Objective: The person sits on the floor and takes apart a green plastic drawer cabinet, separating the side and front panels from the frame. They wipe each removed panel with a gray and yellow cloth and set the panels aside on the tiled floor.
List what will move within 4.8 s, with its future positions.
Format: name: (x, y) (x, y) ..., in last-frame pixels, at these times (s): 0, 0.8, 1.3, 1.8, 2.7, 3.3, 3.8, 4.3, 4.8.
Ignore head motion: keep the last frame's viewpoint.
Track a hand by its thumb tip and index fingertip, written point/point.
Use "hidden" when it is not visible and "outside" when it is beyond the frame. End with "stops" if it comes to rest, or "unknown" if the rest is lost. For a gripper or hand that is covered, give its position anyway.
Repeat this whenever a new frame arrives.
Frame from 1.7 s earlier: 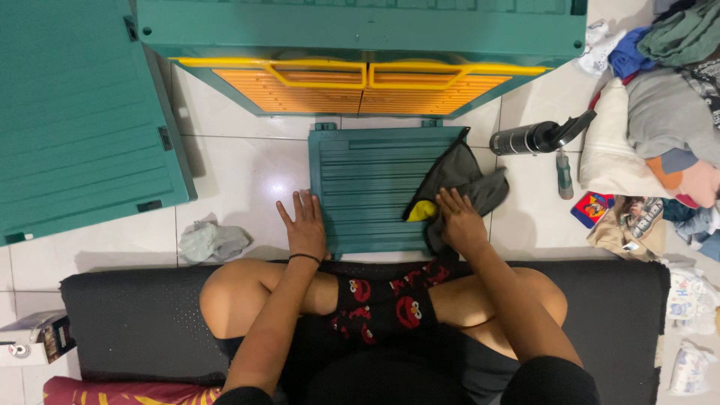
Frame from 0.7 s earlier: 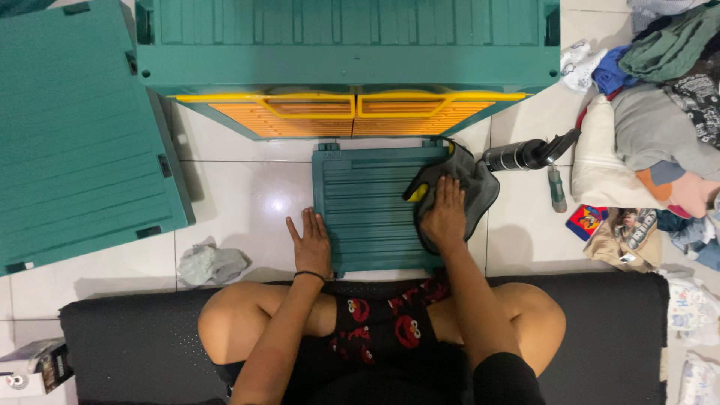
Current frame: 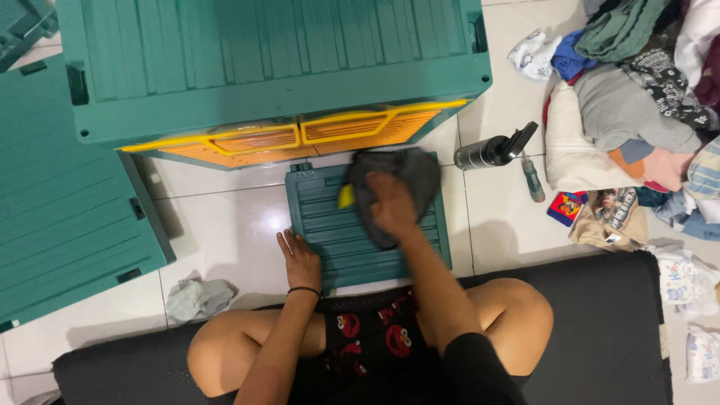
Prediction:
gray and yellow cloth: (391, 189) (440, 215) (392, 196) (441, 188) (365, 186) (396, 185) (360, 190) (394, 181) (443, 238)
left hand: (308, 258)/(299, 236) (363, 296)/(344, 221) (361, 292)/(342, 222) (363, 291)/(343, 217) (357, 290)/(340, 227) (357, 289)/(338, 219) (359, 291)/(342, 227) (360, 290)/(341, 218) (363, 294)/(342, 221)
right hand: (375, 202)/(369, 176) (420, 236)/(431, 214) (350, 225)/(346, 201) (429, 208)/(427, 194) (336, 212)/(329, 193) (381, 201)/(382, 181) (324, 205)/(319, 180) (382, 184)/(380, 161) (431, 254)/(439, 232)

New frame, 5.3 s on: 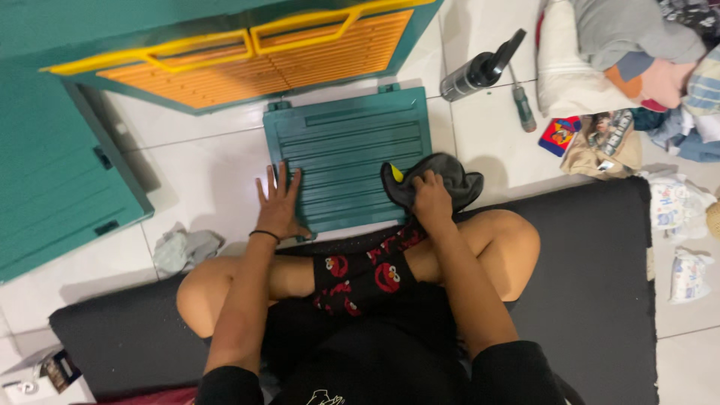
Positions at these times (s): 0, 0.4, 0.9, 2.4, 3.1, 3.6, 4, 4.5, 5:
gray and yellow cloth: (434, 185) (357, 203) (380, 197) outside stops
green ribbed side panel: (350, 160) (350, 160) (350, 160) (325, 180) (290, 174) (300, 143) (393, 176) (540, 162) (683, 158)
green cabinet with orange doors: (242, 43) (242, 43) (242, 43) (242, 43) (242, 43) (242, 43) (242, 43) (242, 43) outside
left hand: (309, 240)/(298, 169) (298, 247)/(289, 178) (296, 250)/(287, 180) (252, 294)/(234, 278) (216, 296)/(207, 279) (265, 300)/(251, 301) (338, 345)/(335, 353) (355, 217)/(354, 198) (241, 98)/outside
right hand: (419, 195)/(414, 185) (349, 213)/(346, 207) (399, 201)/(404, 207) (430, 190)/(426, 178) (423, 193)/(425, 169) (384, 240)/(399, 179) (350, 357)/(341, 320) (614, 343)/(618, 303) outside

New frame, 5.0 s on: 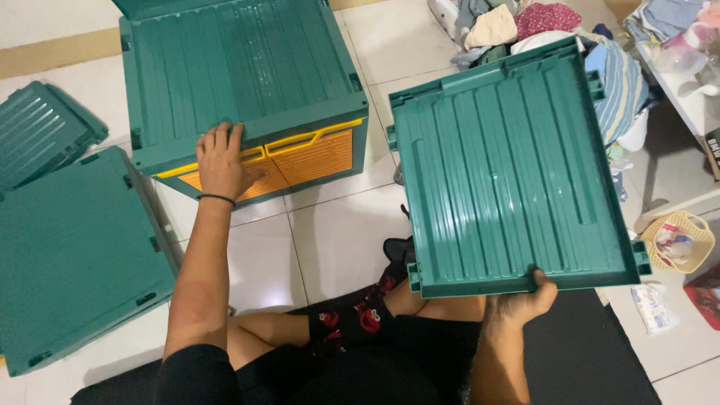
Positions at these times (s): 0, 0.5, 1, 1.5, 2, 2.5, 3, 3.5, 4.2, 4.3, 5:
green ribbed side panel: (509, 174) (514, 118) (470, 53) (431, 40) (422, 25) (398, 11) (392, 16) (442, 9) (445, 28) (443, 33) (451, 27)
green cabinet with orange doors: (245, 99) (240, 108) (248, 130) (255, 118) stops
left hand: (261, 173)/(240, 127) (258, 185)/(240, 142) (260, 230)/(246, 190) (261, 235)/(248, 193) (263, 224)/(247, 183) (263, 225)/(248, 184) (262, 227)/(246, 186) (343, 195)/(326, 153) (417, 187)/(415, 126) (416, 187)/(415, 129) (398, 181)/(404, 120)
right hand: (542, 272)/(538, 246) (543, 222)/(545, 204) (493, 118)/(503, 108) (448, 78)/(449, 78) (431, 60)/(434, 55) (408, 64)/(414, 65) (398, 72)/(407, 63) (416, 106)/(420, 100) (423, 138)/(422, 126) (424, 140)/(423, 126) (408, 134)/(414, 128)

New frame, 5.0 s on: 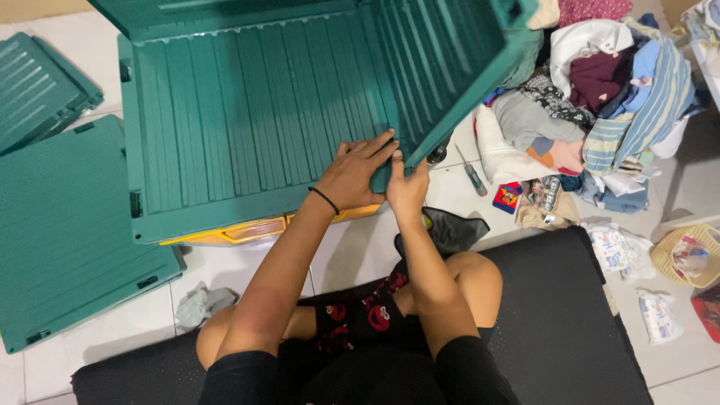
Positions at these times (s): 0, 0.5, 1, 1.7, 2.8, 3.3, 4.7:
green ribbed side panel: (443, 62) (449, 43) (446, 41) (420, 27) (455, 24) (463, 43) (458, 39)
left hand: (384, 199)/(394, 145) (406, 161)/(410, 109) (387, 158)/(406, 107) (373, 163)/(371, 98) (359, 140)/(336, 90) (367, 170)/(349, 116) (360, 55)/(365, 34)
right hand: (397, 155)/(404, 148) (406, 162)/(412, 140) (397, 159)/(409, 115) (382, 150)/(386, 117) (339, 35)/(357, 20) (357, 89)/(387, 57) (355, 74)/(367, 46)

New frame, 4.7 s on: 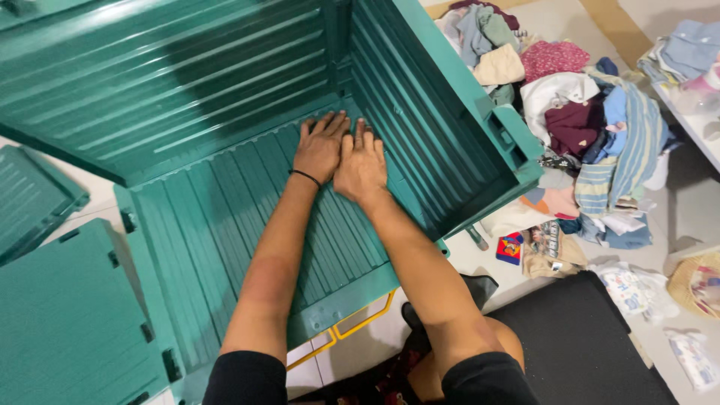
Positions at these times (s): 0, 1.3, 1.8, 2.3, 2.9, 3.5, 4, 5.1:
gray and yellow cloth: (472, 292) (472, 292) (472, 292) (472, 292) (447, 305) (372, 245) (179, 296) (301, 84)
green ribbed side panel: (441, 124) (451, 133) (413, 153) (265, 215) (218, 233) (239, 220) (252, 145) (266, 211)
green cabinet with orange doors: (270, 231) (289, 269) (277, 254) (301, 261) (302, 270) (293, 268) (300, 229) (274, 276)
left hand: (344, 142)/(347, 121) (291, 358)/(262, 330) (236, 339)/(214, 306) (303, 327)/(285, 311) (270, 332)/(259, 318) (256, 302)/(252, 299) (166, 270)/(158, 243) (207, 276)/(170, 250)
right hand: (341, 161)/(350, 134) (374, 310)/(376, 277) (404, 245)/(412, 226) (367, 301)/(356, 289) (441, 286)/(444, 280) (364, 258)/(378, 241) (201, 338)/(146, 329) (277, 144)/(266, 64)

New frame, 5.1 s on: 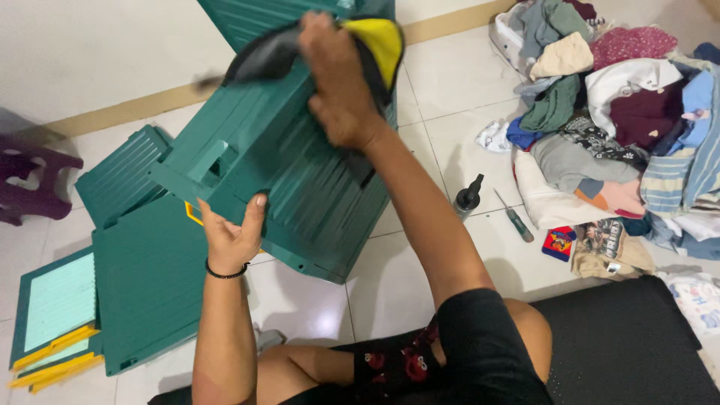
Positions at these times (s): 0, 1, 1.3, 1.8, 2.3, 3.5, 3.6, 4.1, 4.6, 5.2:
gray and yellow cloth: (335, 56) (318, 207) (364, 268) (419, 282) stops
green ribbed side panel: (298, 141) (307, 115) (284, 151) stops
green cabinet with orange doors: (304, 197) (307, 165) (269, 179) (291, 162) (283, 175) (296, 215) (289, 203) (319, 168) (321, 167) (323, 164)
left hand: (261, 198)/(239, 175) (260, 174)/(236, 157) (308, 246)/(264, 197) (347, 243)/(332, 213) (293, 251)/(262, 232) (308, 301)/(271, 275) (285, 308)/(246, 287) (233, 319)/(208, 305) (247, 332)/(224, 311) (206, 308)/(217, 312)
right hand: (316, 102)/(310, 40) (305, 239)/(299, 203) (380, 249)/(379, 245) (401, 265)/(403, 247) (333, 231)/(329, 214) (336, 247)/(333, 224) (335, 244)/(333, 222) (333, 246)/(327, 230) (337, 240)/(332, 228) (338, 241)/(334, 228)

